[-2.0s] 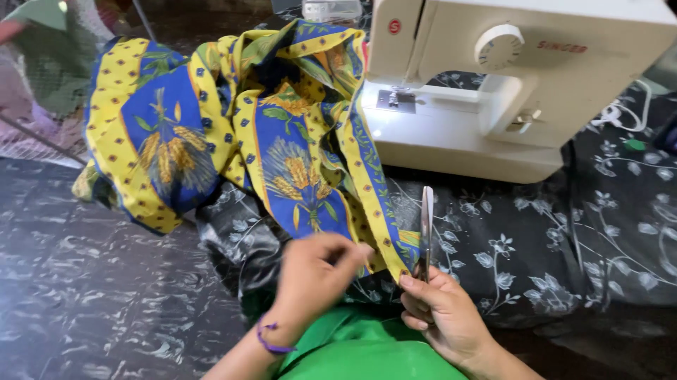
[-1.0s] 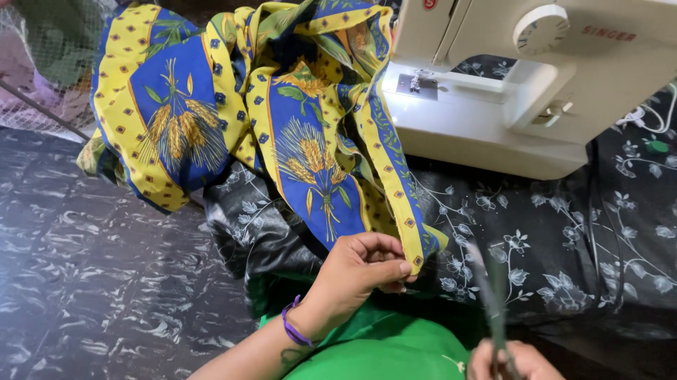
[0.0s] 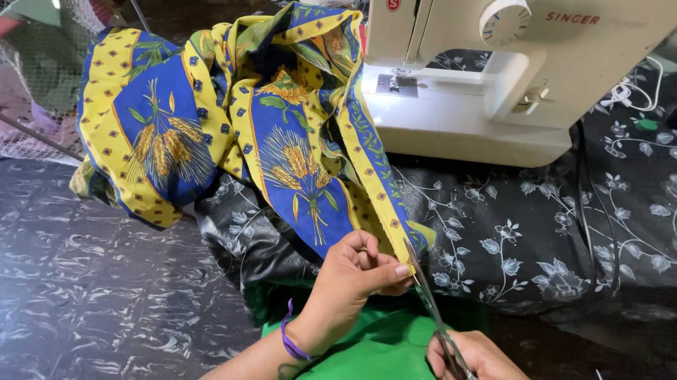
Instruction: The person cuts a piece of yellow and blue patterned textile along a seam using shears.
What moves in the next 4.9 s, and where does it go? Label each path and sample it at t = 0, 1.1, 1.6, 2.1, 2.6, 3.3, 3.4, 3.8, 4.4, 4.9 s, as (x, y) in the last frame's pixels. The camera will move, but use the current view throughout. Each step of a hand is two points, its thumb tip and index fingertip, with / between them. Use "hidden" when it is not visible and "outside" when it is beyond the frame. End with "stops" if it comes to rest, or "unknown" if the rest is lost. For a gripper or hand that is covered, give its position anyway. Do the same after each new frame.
yellow and blue patterned textile: (267, 132) (249, 131) (248, 133) (247, 134) (242, 136) (232, 144) stops
metal shears: (434, 311) (431, 299) (432, 301) (433, 301) (437, 298) (445, 295) (438, 292) (416, 291) (414, 287) (415, 285)
left hand: (405, 269)/(373, 257) (397, 263)/(361, 252) (396, 263)/(361, 252) (397, 263)/(361, 252) (386, 250)/(355, 237) (391, 248)/(385, 221) (392, 248)/(387, 220) (387, 257)/(381, 212) (382, 258)/(374, 211) (383, 259)/(370, 208)
right hand: outside/(442, 378) (430, 362)/(440, 359) (431, 361)/(442, 357) (426, 360)/(445, 358) (436, 361)/(449, 361) (438, 352)/(435, 348) (434, 351)/(430, 346) (412, 344)/(412, 344) (408, 346)/(417, 344) (404, 343)/(419, 346)

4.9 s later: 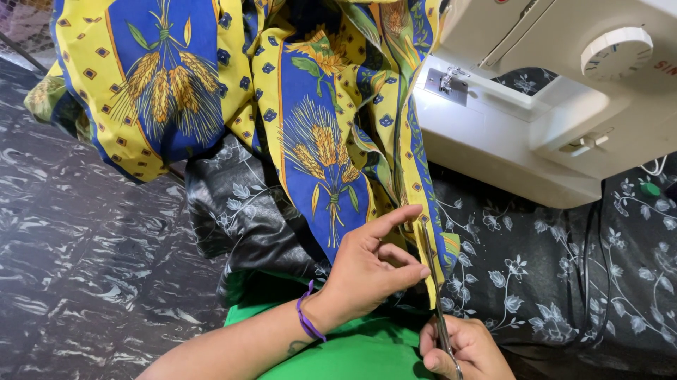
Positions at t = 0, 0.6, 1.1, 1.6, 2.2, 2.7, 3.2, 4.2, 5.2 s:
yellow and blue patterned textile: (286, 102) (287, 101) (290, 102) (294, 102) (308, 97) (310, 96) (318, 95) (299, 102) (297, 102)
metal shears: (438, 299) (436, 300) (437, 300) (438, 299) (434, 289) (430, 290) (425, 291) (423, 285) (419, 283)
left hand: (426, 271)/(420, 211) (428, 270)/(423, 212) (430, 272)/(424, 213) (433, 266)/(419, 209) (435, 272)/(421, 213) (434, 273)/(419, 216) (420, 228)/(420, 196) (421, 266)/(407, 199) (423, 267)/(406, 197)
right hand: (424, 358)/(428, 359) (417, 352)/(430, 357) (416, 350)/(431, 356) (425, 348)/(430, 355) (419, 334)/(427, 340) (413, 332)/(426, 342) (412, 340)/(428, 347) (413, 336)/(417, 342) (406, 333)/(419, 340)

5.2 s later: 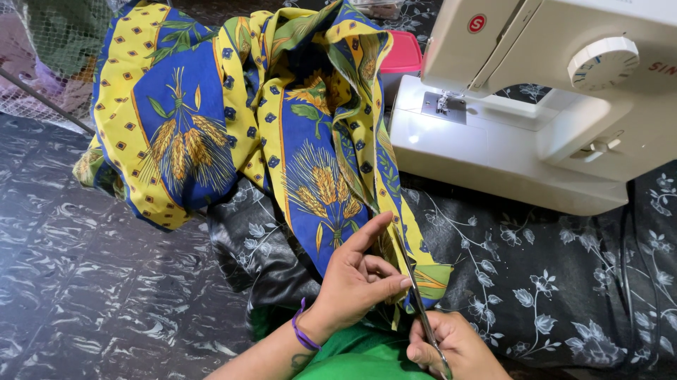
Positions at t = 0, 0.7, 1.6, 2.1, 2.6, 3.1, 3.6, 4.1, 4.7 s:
left hand: (411, 282)/(392, 215) (409, 282)/(391, 216) (389, 240)/(383, 198) (392, 241)/(381, 201) (390, 253)/(382, 205) (386, 258)/(378, 205) stops
right hand: (406, 348)/(422, 355) (402, 347)/(420, 353) (401, 345)/(418, 354) (407, 345)/(419, 350) (404, 343)/(413, 348) (398, 340)/(408, 344) (395, 339)/(409, 344) stops

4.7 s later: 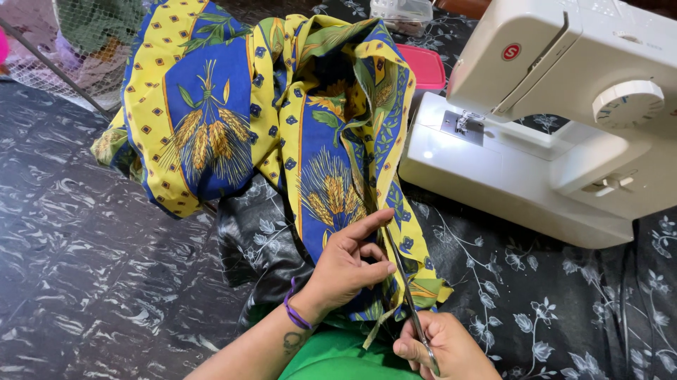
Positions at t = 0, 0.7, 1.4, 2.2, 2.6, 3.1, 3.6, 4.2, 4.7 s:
yellow and blue patterned textile: (298, 148) (306, 150) (312, 147) (318, 153) (306, 149) (312, 151) (310, 151) (308, 150) (301, 149)
metal shears: (409, 300) (427, 340) (422, 232) (614, 288) (441, 307) (452, 291) (429, 299) (418, 278) (411, 271)
left hand: (393, 266)/(392, 213) (382, 249)/(396, 225) (392, 242)/(400, 190) (377, 79)/(370, 33) (378, 156)/(353, 132) (405, 234)/(408, 216) (399, 243)/(398, 205) (399, 237)/(396, 204) (399, 240)/(387, 190)
right hand: (392, 344)/(408, 351) outside (405, 274)/(429, 256) (512, 312)/(553, 319) (432, 355)/(433, 332) (453, 347)/(450, 340) (447, 357)/(440, 361) (422, 325)/(415, 329) (403, 322)/(409, 326)

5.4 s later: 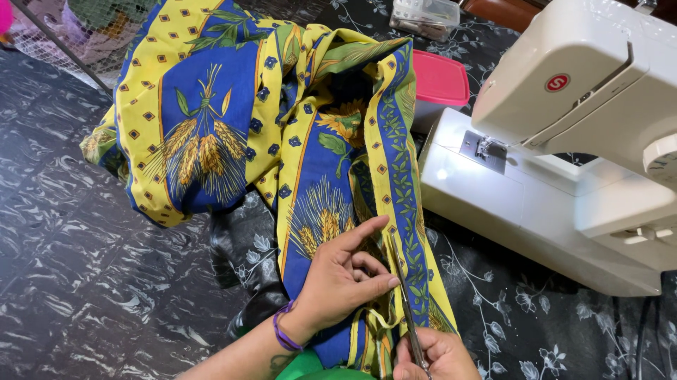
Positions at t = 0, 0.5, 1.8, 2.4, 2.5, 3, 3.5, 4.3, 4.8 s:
yellow and blue patterned textile: (296, 169) (298, 169) (301, 174) (297, 177) (297, 177) (296, 177) (296, 178) (293, 183) (293, 183)
metal shears: (406, 308) (407, 306) (411, 284) (410, 284) (410, 283) (411, 282) (411, 280) (411, 261) (410, 261)
left hand: (397, 281)/(388, 218) (398, 281)/(389, 218) (402, 289)/(391, 218) (401, 292)/(393, 220) (401, 291)/(393, 220) (402, 291)/(392, 220) (400, 292)/(389, 218) (397, 298)/(389, 223) (397, 298)/(390, 226)
right hand: (388, 366)/(406, 370) (386, 364)/(411, 369) (399, 335)/(407, 341) (397, 336)/(407, 336) (394, 333)/(406, 336) (391, 331)/(414, 333) (397, 329)/(411, 333) (401, 303)/(411, 307) (397, 302)/(410, 308)

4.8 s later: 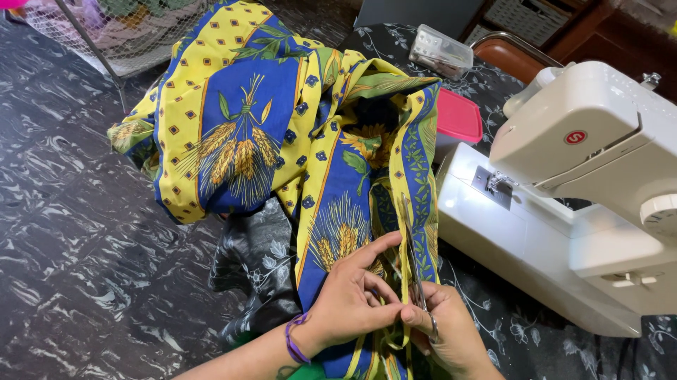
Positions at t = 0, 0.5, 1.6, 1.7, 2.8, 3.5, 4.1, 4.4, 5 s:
yellow and blue patterned textile: (319, 185) (315, 185) (315, 187) (315, 187) (313, 186) (316, 186) (323, 180) (325, 174) (328, 168)
metal shears: (416, 272) (414, 271) (419, 262) (418, 259) (411, 254) (412, 255) (407, 262) (400, 284) (406, 304)
left hand: (407, 304)/(405, 236) (406, 304)/(402, 238) (401, 305)/(388, 274) (411, 310)/(387, 284) (409, 324)/(389, 303) (409, 323)/(388, 303) (397, 246)/(383, 246) (394, 203)/(395, 179) (392, 191)/(391, 166)
right hand: (403, 310)/(411, 319) (401, 309)/(418, 319) (416, 300)/(410, 312) (415, 295)/(416, 310) (401, 286)/(406, 298) (400, 286)/(408, 298) (379, 300)/(392, 303) (368, 323)/(389, 324) (379, 346)/(399, 345)

